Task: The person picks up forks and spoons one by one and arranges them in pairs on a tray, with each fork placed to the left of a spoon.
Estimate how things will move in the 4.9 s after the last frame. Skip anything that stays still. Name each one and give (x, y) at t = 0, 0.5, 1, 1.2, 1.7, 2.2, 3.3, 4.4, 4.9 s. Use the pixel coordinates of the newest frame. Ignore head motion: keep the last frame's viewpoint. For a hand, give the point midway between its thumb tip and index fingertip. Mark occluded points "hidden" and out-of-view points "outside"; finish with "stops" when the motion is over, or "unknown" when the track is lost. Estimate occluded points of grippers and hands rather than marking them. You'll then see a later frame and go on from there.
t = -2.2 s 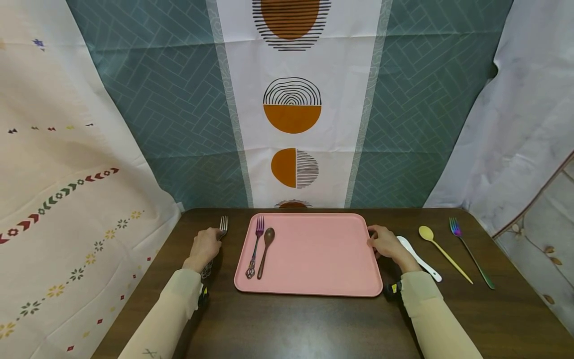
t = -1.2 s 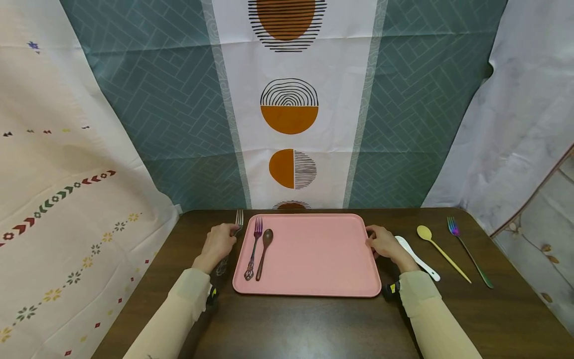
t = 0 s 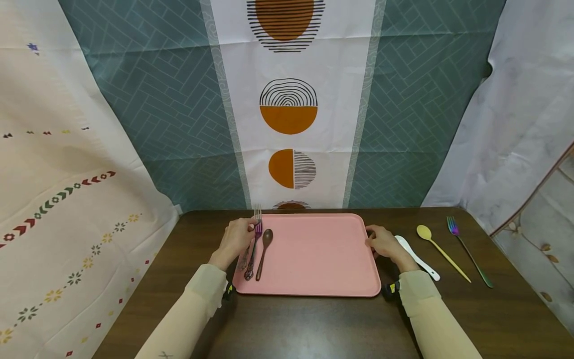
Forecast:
ornate silver fork: (251, 240) (259, 238) (275, 240) (277, 241) (284, 248) (288, 250) stops
left hand: (252, 227) (262, 225) (278, 229) (281, 229) (286, 235) (288, 239) (289, 240) (270, 228) (253, 225)

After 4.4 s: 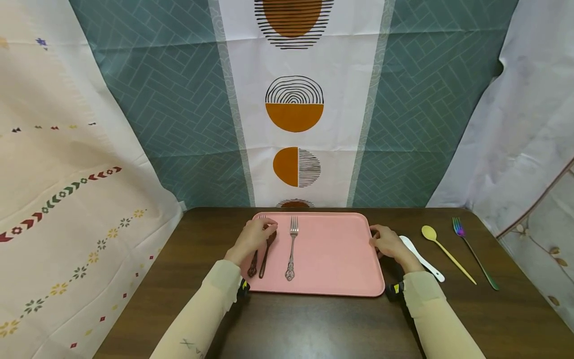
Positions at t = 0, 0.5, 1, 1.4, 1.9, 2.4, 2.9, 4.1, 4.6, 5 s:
left hand: (274, 226) (257, 223) (248, 226) (246, 229) (247, 234) stops
right hand: (368, 236) (368, 235) (368, 235) (369, 235) (368, 235) (367, 236) (368, 237) (372, 233) (385, 232) (397, 238)

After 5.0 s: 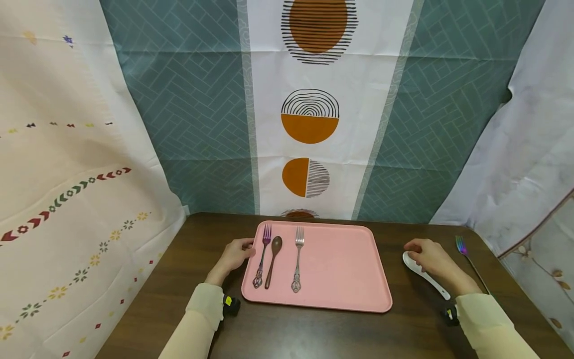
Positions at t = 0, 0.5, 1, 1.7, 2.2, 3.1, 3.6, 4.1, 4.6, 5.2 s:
white ceramic soup spoon: (424, 274) (424, 274) (424, 274) (425, 275) (423, 273) (420, 270) (405, 262) (389, 258) (368, 259) (350, 260)
right hand: (405, 252) (417, 261) (421, 271) (421, 277) (419, 273) (415, 271) (400, 263) (384, 259) (363, 259) (345, 260)

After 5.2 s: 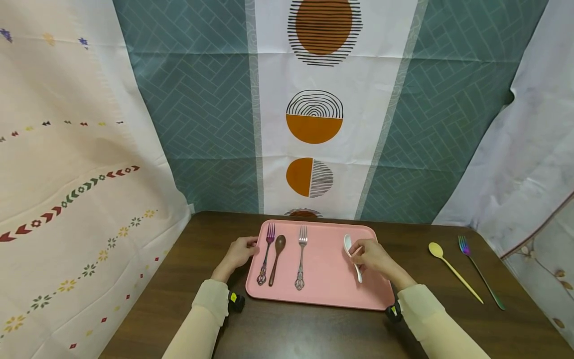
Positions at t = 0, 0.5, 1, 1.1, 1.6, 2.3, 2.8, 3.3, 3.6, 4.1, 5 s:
white ceramic soup spoon: (353, 259) (346, 259) (335, 260) (333, 260) (322, 260) (318, 263) stops
right hand: (348, 259) (341, 259) (331, 260) (329, 260) (317, 261) (313, 265) (312, 266) (311, 268) (310, 265) (320, 254) (355, 241)

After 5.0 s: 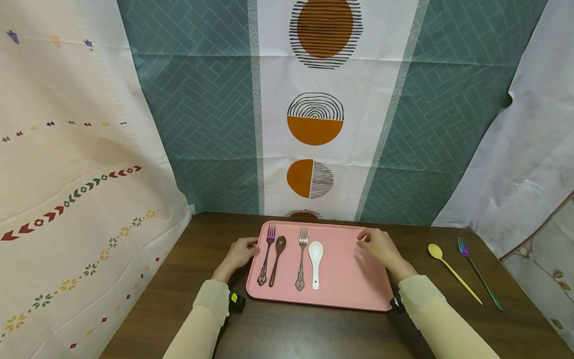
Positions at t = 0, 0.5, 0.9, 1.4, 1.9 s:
right hand: (355, 242) (372, 238) (387, 240) (410, 242) (430, 245)

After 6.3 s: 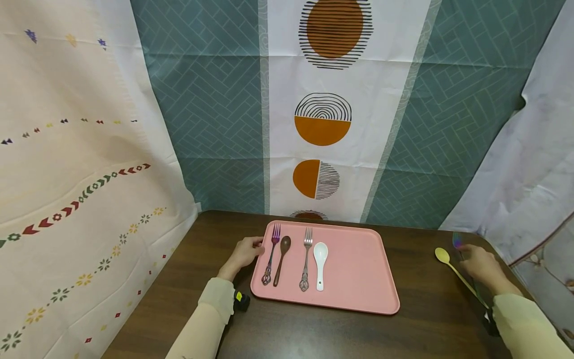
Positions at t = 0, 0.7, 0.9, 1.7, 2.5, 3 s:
iridescent rainbow fork: hidden (450, 267) (442, 264) (419, 261) (404, 259) (393, 259)

